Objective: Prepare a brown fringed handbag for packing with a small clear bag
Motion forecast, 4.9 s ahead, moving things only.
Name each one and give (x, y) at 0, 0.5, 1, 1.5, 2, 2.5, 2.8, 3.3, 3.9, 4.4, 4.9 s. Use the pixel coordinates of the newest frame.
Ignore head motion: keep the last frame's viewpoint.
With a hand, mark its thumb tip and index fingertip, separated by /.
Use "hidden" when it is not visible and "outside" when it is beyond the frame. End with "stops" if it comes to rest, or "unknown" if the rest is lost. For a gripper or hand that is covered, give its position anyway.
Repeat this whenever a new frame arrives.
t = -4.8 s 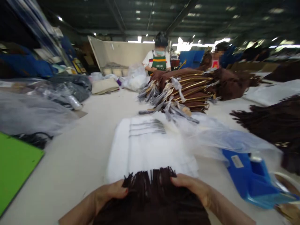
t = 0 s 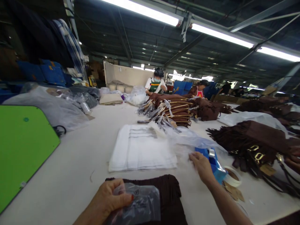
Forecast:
brown paper hang tag: hidden hidden hidden hidden hidden hidden hidden hidden hidden outside (72, 201)

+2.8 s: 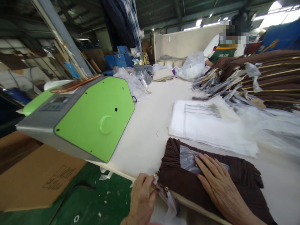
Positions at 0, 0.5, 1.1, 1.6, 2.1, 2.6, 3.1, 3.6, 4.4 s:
small clear plastic bag: (199, 162) (199, 160) (199, 161) (199, 161) (199, 161) (202, 163) (205, 165) (205, 165) (201, 164)
brown paper hang tag: hidden hidden hidden (137, 178) (152, 142) (189, 162) (187, 163) stops
left hand: (151, 188)/(155, 180) (155, 183)/(159, 177) (154, 183)/(155, 184) (147, 169)/(148, 172) (154, 152)/(161, 152) (186, 183)/(189, 182) (172, 166)/(178, 165) (156, 192)/(156, 191) (154, 189)/(155, 175)
right hand: (199, 175)/(194, 160) (199, 175)/(195, 159) (200, 175)/(195, 159) (200, 175)/(195, 158) (201, 175)/(196, 158) (202, 175)/(203, 156) (193, 175)/(186, 161) stops

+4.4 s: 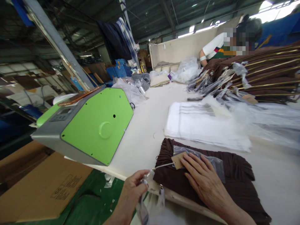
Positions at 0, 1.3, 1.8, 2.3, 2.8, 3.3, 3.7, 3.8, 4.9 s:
small clear plastic bag: (198, 162) (191, 161) (195, 163) stops
brown paper hang tag: (179, 161) (183, 170) hidden hidden hidden hidden hidden hidden hidden
large white printed packing bag: (205, 125) (205, 125) (196, 121) (196, 122) (192, 122) (192, 123) (198, 123) (199, 123) (196, 120)
left hand: (149, 186)/(151, 174) (172, 161)/(177, 162) (186, 130)/(185, 124) (186, 128)/(184, 127) (186, 128)/(184, 129) (186, 126)/(183, 128) (185, 126)/(183, 127) (185, 126)/(183, 127) (186, 122)/(184, 125)
right hand: (187, 172)/(181, 159) (197, 168)/(189, 158) (203, 130)/(204, 127) (203, 133)/(204, 129) (204, 129)/(207, 130) outside unknown

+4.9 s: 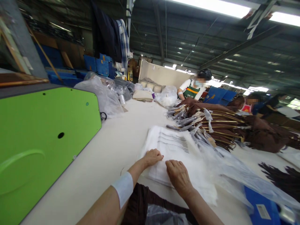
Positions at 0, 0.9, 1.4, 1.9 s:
left hand: (165, 157)/(161, 160) (165, 171)/(161, 168) (149, 157)/(156, 158) (138, 153)/(141, 159)
right hand: (170, 164)/(166, 168) (172, 169)/(172, 173) (173, 179)/(174, 176) (204, 183)/(203, 184)

